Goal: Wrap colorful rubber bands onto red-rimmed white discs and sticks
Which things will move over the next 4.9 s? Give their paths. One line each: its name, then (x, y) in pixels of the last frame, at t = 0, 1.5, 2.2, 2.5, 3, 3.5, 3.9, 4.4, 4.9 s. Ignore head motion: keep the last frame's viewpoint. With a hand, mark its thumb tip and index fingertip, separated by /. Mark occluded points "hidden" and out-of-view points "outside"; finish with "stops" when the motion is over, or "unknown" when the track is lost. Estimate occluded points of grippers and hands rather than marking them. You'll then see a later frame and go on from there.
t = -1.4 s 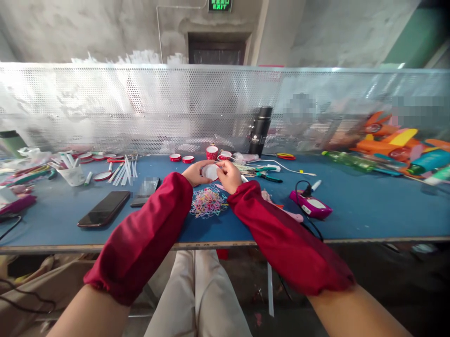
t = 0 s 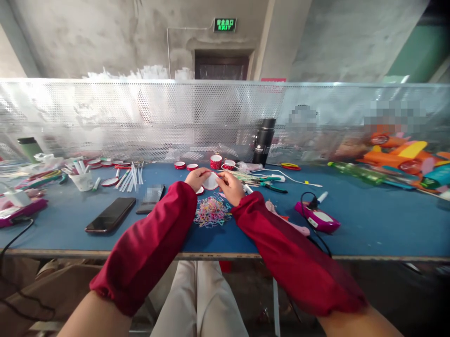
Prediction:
red-rimmed white disc: (210, 181) (208, 189) (208, 190) (211, 186) (202, 173) (195, 167) (195, 167) (199, 172) (203, 175)
left hand: (210, 175)/(213, 176) (214, 181)/(215, 180) (212, 180)/(211, 181) (218, 188)/(215, 182) (203, 167)/(204, 169) (194, 163)/(193, 166) (193, 167)/(192, 162) (197, 169)/(195, 167) (199, 176)/(201, 167)
right hand: (216, 180)/(215, 179) (213, 185)/(217, 186) (212, 185)/(216, 186) (214, 183)/(220, 183) (223, 174)/(225, 178) (219, 188)/(218, 187) (219, 188)/(218, 187) (219, 187)/(218, 187) (217, 194)/(216, 194)

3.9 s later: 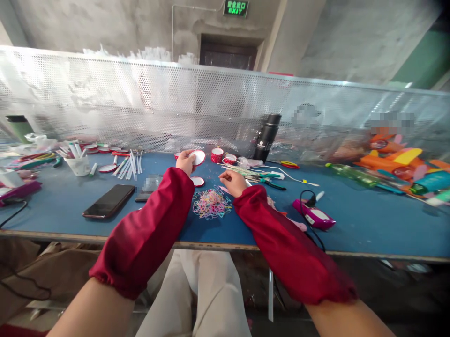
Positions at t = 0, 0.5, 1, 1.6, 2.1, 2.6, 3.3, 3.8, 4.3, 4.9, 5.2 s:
red-rimmed white disc: (198, 157) (201, 162) (205, 166) (204, 167) (206, 172) (205, 173) (204, 174) (204, 174) (204, 175) (209, 181) (208, 180)
pink rubber band: hidden hidden hidden hidden hidden hidden hidden hidden (210, 190) (216, 177) (215, 175)
left hand: (196, 156)/(195, 152) (200, 159)/(198, 157) (202, 166)/(203, 158) (202, 168)/(205, 159) (206, 169)/(207, 163) unknown
right hand: (221, 179)/(220, 179) (221, 179)/(220, 179) (218, 185)/(217, 185) (216, 187)/(213, 186) (215, 189)/(214, 189) (214, 191)/(212, 189) (215, 190)/(213, 188) (210, 199)/(205, 196) (208, 191)/(209, 191) (215, 177)/(218, 175) (214, 175)/(219, 173)

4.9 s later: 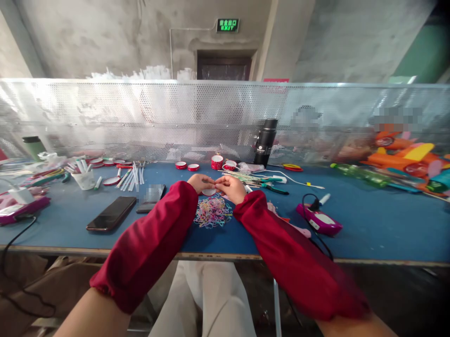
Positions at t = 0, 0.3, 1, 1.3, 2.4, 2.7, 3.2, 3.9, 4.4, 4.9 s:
red-rimmed white disc: (208, 189) (207, 187) (207, 180) stops
left hand: (217, 186)/(216, 185) (214, 183)/(212, 183) (207, 182)/(211, 177) (209, 183)/(213, 177) (209, 181)/(213, 176) (210, 183)/(214, 177) (209, 179)/(214, 178) (209, 180)/(208, 182) (217, 184)/(216, 181) (211, 182)/(211, 182)

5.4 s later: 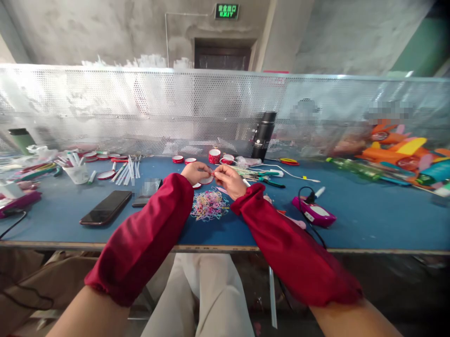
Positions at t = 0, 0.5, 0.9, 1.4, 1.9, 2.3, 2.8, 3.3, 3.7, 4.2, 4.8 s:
left hand: (211, 175)/(210, 175) (210, 177)/(210, 177) (209, 172)/(211, 171) (214, 175)/(211, 175) (213, 177)/(210, 177) (205, 169)/(203, 171) (205, 171)/(208, 165) (210, 177)/(210, 164) (212, 181)/(212, 170) (214, 182)/(211, 171) (212, 170)/(205, 162)
right hand: (214, 173)/(217, 174) (216, 172)/(218, 172) (218, 170)/(217, 158) (213, 173)/(214, 165) (214, 174)/(215, 167) (210, 183)/(206, 181) (210, 180)/(215, 160) (206, 190)/(213, 164) (206, 190)/(212, 166) (205, 192)/(212, 169) (206, 181)/(209, 171)

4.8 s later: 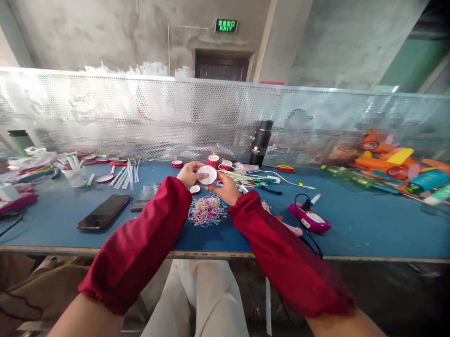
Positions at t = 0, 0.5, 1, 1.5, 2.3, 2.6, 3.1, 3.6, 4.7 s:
red-rimmed white disc: (207, 174) (204, 171) (211, 178) (215, 175) (214, 175) (215, 175) (210, 182) (201, 172) (207, 184)
pink rubber band: (212, 176) (208, 172) (212, 178) (216, 176) (215, 176) (216, 175) (210, 183) (202, 173) (209, 184)
left hand: (211, 176)/(204, 168) (208, 173)/(202, 165) (214, 186)/(209, 174) (216, 189)/(210, 175) (214, 189)/(213, 171) (209, 184)/(211, 168) (213, 176)/(212, 174) (202, 166)/(201, 168) (211, 177)/(209, 174)
right hand: (205, 186)/(208, 177) (212, 178)/(215, 178) (215, 178)/(219, 179) (220, 175)/(223, 177) (219, 176)/(222, 177) (220, 175)/(223, 176) (212, 180)/(217, 181) (216, 187)/(210, 187) (211, 184)/(215, 184)

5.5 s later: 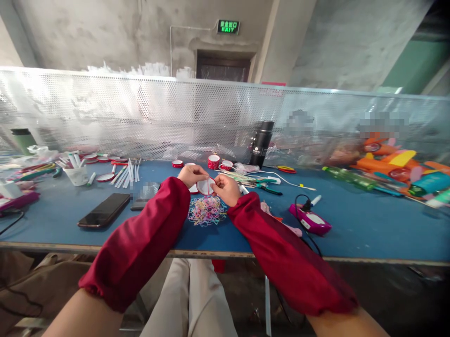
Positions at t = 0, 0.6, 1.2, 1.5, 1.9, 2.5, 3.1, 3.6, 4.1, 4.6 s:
red-rimmed white disc: (206, 185) (207, 184) (206, 185) (210, 180) (213, 177) (212, 177) (209, 182) (207, 183) stops
pink rubber band: (208, 186) (209, 184) (209, 185) (212, 181) (215, 178) (214, 178) (211, 182) stops
left hand: (210, 177)/(207, 176) (208, 176)/(207, 175) (209, 178)/(208, 176) (213, 184)/(213, 171) (214, 189)/(215, 167) (214, 189)/(215, 171) (210, 174)/(210, 171) (209, 173)/(205, 173) stops
right hand: (210, 185)/(214, 185) (212, 183)/(215, 184) (212, 184)/(213, 185) (214, 180)/(217, 177) (217, 177)/(220, 173) (217, 179)/(219, 174) (213, 180)/(215, 176) (212, 181)/(214, 179) stops

